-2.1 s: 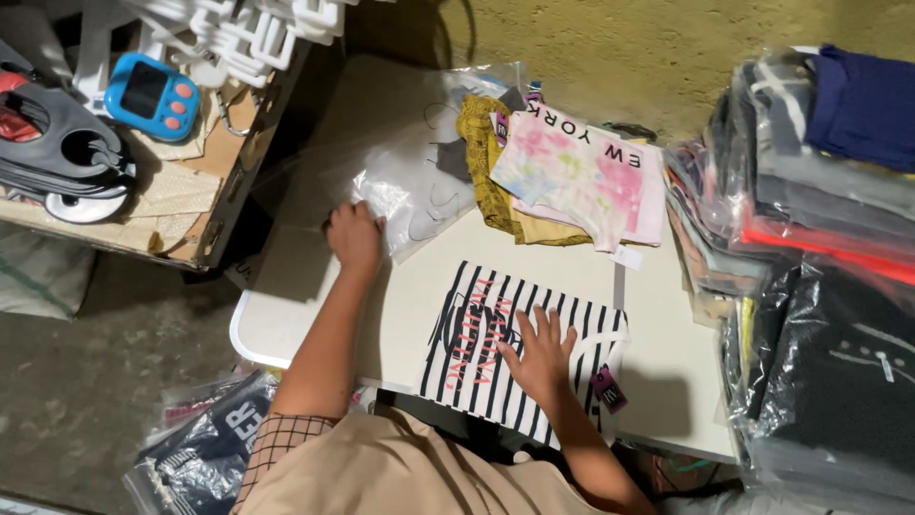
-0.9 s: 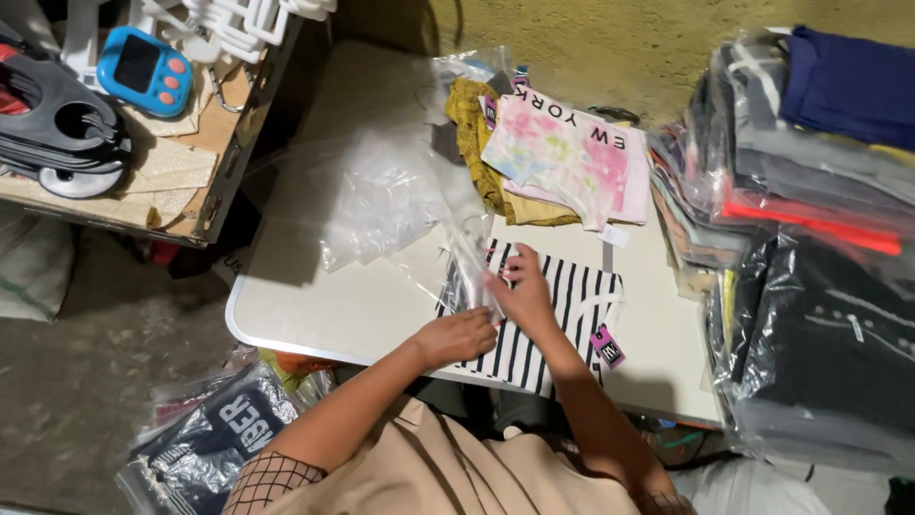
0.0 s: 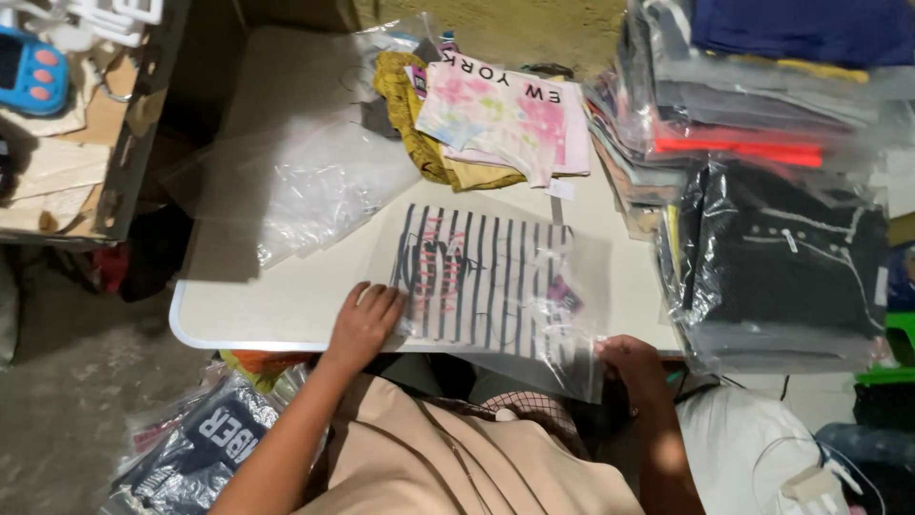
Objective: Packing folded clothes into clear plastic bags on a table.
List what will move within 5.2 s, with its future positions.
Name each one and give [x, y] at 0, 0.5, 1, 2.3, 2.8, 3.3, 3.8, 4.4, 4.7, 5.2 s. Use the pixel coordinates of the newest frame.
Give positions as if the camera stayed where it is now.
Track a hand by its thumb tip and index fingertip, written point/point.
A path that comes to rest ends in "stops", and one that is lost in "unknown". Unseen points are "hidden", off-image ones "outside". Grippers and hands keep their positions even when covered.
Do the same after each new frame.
black-and-white striped shirt: [483, 283] [483, 283] [483, 283] [510, 284] [535, 292] [506, 303] [491, 290] [463, 277] [458, 266] [416, 227]
clear plastic bag with marker writing: [493, 293] [381, 209] [330, 270] [313, 255] [380, 263] [375, 269] [376, 275] [432, 247] [435, 244] [420, 224]
left hand: [390, 316]/[400, 293] [267, 284]/[275, 266] [427, 299]/[419, 277] [376, 284]/[373, 269] [454, 316]/[460, 301] [409, 264]/[411, 259] [457, 314]/[465, 289] [422, 354]/[423, 316] [422, 348]/[422, 312] [423, 350]/[430, 314]
right hand: [598, 347]/[600, 350] [514, 277]/[518, 276] [435, 304]/[437, 305] [444, 274]/[448, 248] [511, 324]/[506, 285] [450, 336]/[436, 308] [423, 274]/[420, 255] [461, 257]/[500, 211] [414, 272]/[433, 230] [370, 223]/[380, 186]

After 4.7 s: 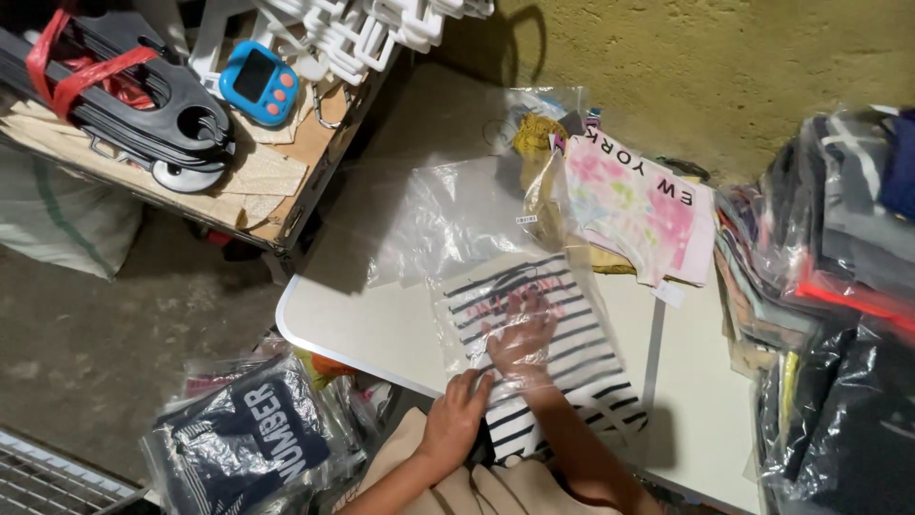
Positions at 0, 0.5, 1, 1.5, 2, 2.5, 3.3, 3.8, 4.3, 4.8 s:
black-and-white striped shirt: [543, 351] [511, 298] [489, 287] [495, 298] [532, 336] [583, 281] [549, 313] [552, 300] [560, 300] [547, 301]
clear plastic bag with marker writing: [515, 308] [506, 283] [490, 289] [499, 308] [534, 352] [592, 307] [549, 328] [547, 319] [559, 317] [543, 324]
left hand: [472, 407]/[485, 373] [473, 410]/[492, 378] [450, 413]/[467, 379] [442, 438]/[463, 413] [459, 453]/[479, 436] [499, 406]/[534, 388] [458, 411]/[489, 384] [461, 400]/[491, 377] [461, 417]/[471, 397] [512, 363]/[513, 315]
right hand: [483, 325]/[514, 291] [455, 263]/[476, 231] [497, 252]/[515, 220] [482, 288]/[495, 251] [554, 318]/[616, 299] [621, 246]/[697, 224] [542, 263]/[581, 238] [539, 292]/[570, 267] [546, 482]/[547, 457] [554, 344]/[580, 317]

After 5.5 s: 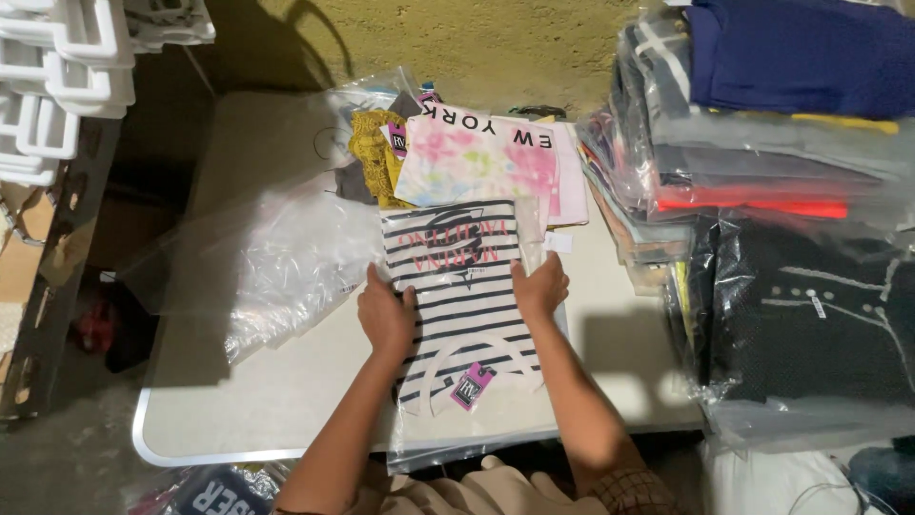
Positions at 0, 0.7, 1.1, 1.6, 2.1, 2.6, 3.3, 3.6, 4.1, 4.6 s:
black-and-white striped shirt: [463, 306] [452, 257] [446, 249] [442, 248] [424, 271] [420, 269] [417, 277] stops
clear plastic bag with marker writing: [466, 329] [454, 279] [449, 262] [445, 256] [430, 271] [425, 272] [420, 284] stops
left hand: [411, 288]/[371, 262] [408, 290]/[389, 260] [426, 395]/[420, 361] [390, 390]/[399, 367] [342, 381]/[355, 369] [341, 374]/[348, 363] [496, 373]/[491, 366] stops
right hand: [515, 261]/[551, 249] [517, 262]/[532, 241] [502, 366]/[499, 345] [511, 372]/[509, 349] [521, 372]/[522, 367] [520, 362]/[520, 360] [519, 362]/[520, 361] [517, 367]/[519, 363] [519, 372]/[516, 369] [515, 376]/[512, 373]

